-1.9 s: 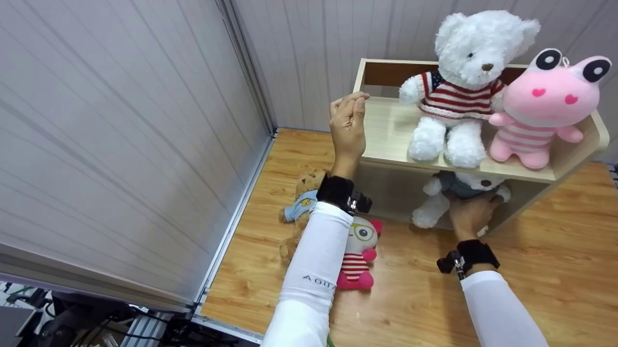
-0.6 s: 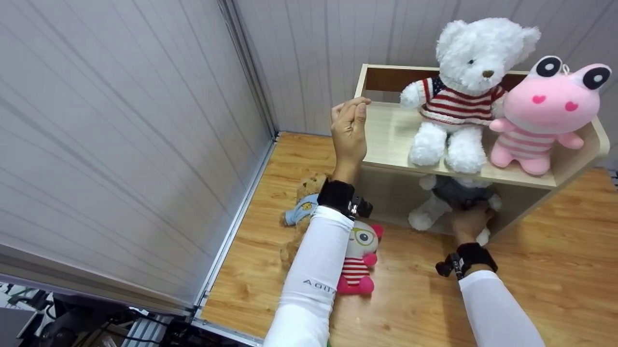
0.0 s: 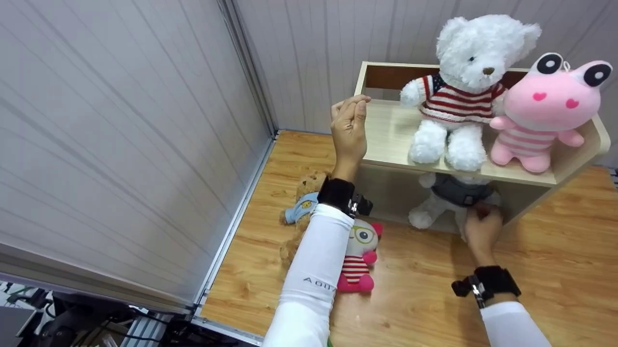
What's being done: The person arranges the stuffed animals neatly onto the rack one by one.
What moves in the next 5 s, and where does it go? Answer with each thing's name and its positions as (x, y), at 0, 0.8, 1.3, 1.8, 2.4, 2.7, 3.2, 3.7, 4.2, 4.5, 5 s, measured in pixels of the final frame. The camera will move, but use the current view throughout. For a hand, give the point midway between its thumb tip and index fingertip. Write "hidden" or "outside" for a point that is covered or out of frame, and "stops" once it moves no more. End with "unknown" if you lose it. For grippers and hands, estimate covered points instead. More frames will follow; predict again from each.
left hand: (365, 105) (364, 102) (363, 100) (364, 100) (362, 100) (362, 107) (359, 112) (349, 120) (345, 159) (349, 187) (352, 229)
right hand: (471, 206) (575, 166) (592, 114) (587, 110) stops

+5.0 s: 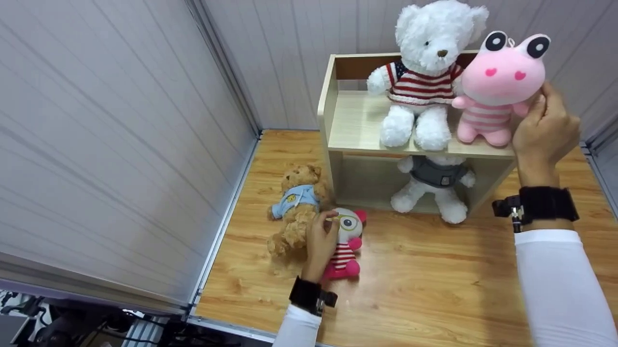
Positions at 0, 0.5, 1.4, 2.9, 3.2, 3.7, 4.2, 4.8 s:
pink and white panda plush with yellow glasses: (346, 241) (346, 241) (342, 242) (340, 247) (339, 249) (339, 242) (325, 214) (321, 192)
left hand: (334, 216) (334, 242) (333, 249) (339, 260) (341, 264) (341, 251) (329, 221) (325, 198)

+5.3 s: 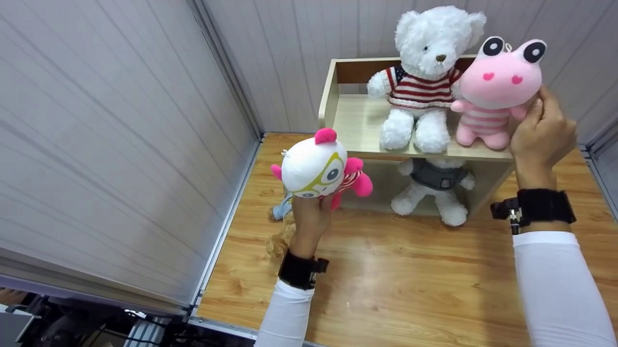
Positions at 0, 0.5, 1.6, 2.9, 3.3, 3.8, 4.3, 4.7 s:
pink and white panda plush with yellow glasses: (323, 172) (324, 145) (336, 105) (354, 108) (355, 106) stops
left hand: (326, 179) (324, 155) (330, 118) (340, 118) (341, 119) (339, 116) (339, 118) (330, 123)

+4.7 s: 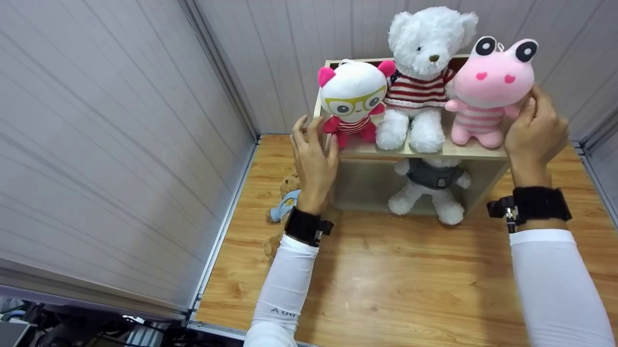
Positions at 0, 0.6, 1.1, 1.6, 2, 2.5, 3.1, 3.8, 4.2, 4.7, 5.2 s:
brown teddy bear in blue shirt: (287, 206) (287, 206) (287, 206) (287, 206) (302, 204) (301, 206) (297, 208) (300, 213) (311, 220) (319, 226) (324, 226)
left hand: (325, 125) (293, 144) (284, 172) (285, 199) (287, 202) (287, 205) (291, 211) (296, 219) (307, 222) (308, 226) (312, 227)

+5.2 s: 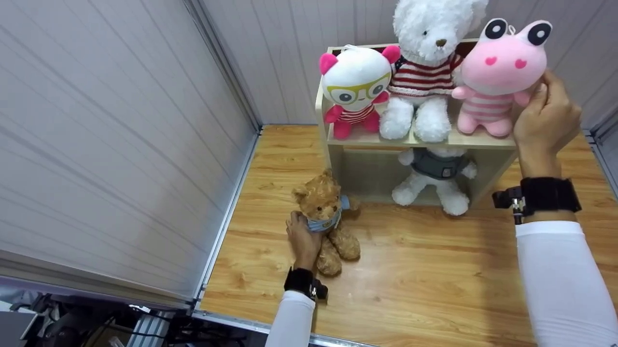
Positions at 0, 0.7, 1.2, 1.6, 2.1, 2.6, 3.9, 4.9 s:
brown teddy bear in blue shirt: (324, 219) (340, 218) (355, 211) (366, 201) (368, 191) (369, 185) (376, 174) (371, 165)
left hand: (315, 218) (326, 210) (338, 199) (346, 193) (345, 184) (347, 177) (360, 160) (355, 148)

